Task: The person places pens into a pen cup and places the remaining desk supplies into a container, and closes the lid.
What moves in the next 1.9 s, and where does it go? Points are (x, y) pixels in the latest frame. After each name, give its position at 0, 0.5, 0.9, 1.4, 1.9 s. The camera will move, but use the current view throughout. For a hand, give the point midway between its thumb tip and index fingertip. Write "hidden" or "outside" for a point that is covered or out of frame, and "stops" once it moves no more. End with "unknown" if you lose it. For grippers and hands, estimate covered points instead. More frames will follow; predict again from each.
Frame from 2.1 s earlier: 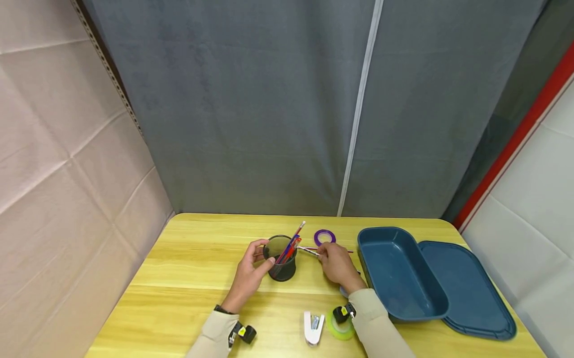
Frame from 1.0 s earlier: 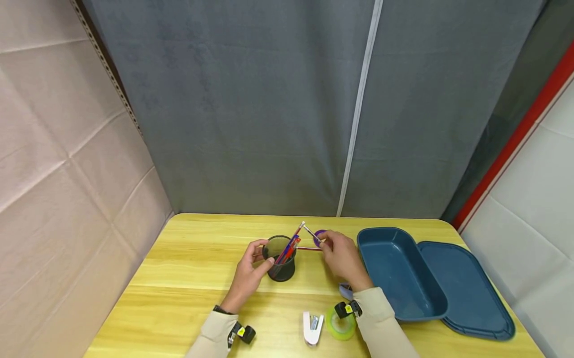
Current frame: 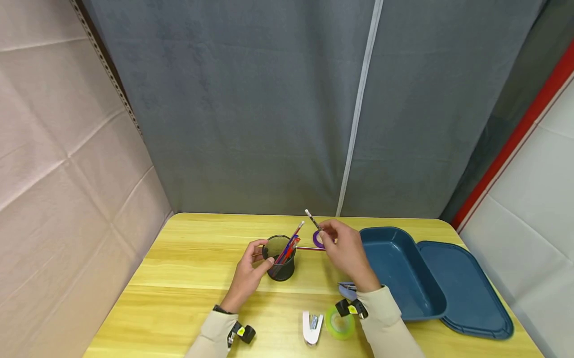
black pencil with white eraser: (322, 232) (320, 228) (317, 226) (309, 221) (299, 230)
right hand: (319, 232) (318, 229) (317, 223) (309, 220) (303, 225)

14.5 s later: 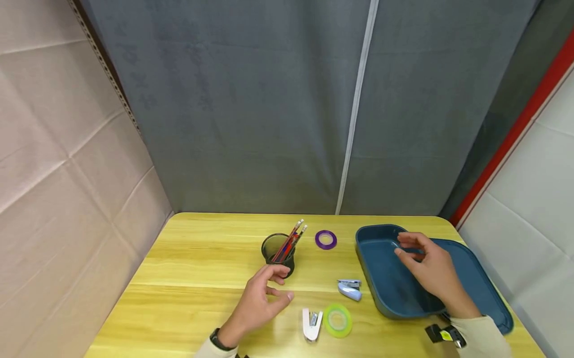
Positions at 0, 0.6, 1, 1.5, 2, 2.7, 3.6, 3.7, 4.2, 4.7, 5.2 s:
white stapler: (311, 326) (311, 326) (311, 326) (312, 325) (312, 326) (311, 320) (315, 304) (317, 302) (330, 283) (340, 270) (357, 264)
left hand: (292, 286) (311, 309) (319, 325) (318, 331) (317, 334) (317, 326) (321, 309) (322, 306) (336, 288) (346, 275) (363, 269)
right hand: (400, 244) (419, 256) (423, 261) (420, 265) stops

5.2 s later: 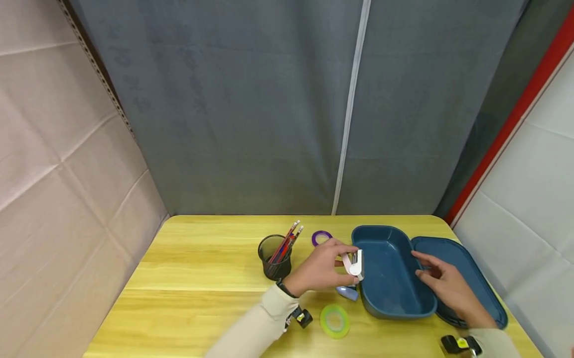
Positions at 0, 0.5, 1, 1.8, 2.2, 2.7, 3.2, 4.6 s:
white stapler: (353, 264) (371, 268) (370, 273) (370, 279) stops
left hand: (360, 269) (376, 274) (377, 274) (371, 272) (359, 271) (351, 281) (342, 304) (338, 325)

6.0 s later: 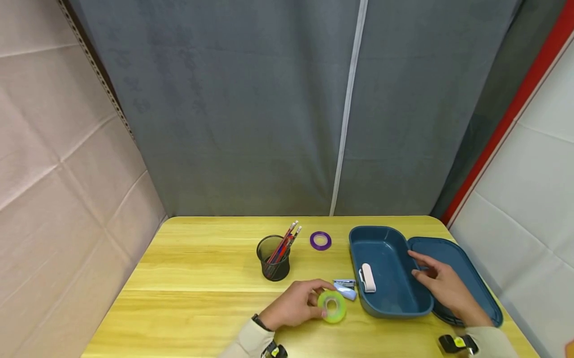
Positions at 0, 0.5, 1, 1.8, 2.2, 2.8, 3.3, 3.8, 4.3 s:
green tape roll: (332, 306) (333, 294) (343, 278) (359, 254) (360, 250) (362, 251) (369, 258) stops
left hand: (332, 306) (333, 293) (343, 277) (360, 253) (361, 248) (363, 247) (359, 248) (350, 246) (343, 244)

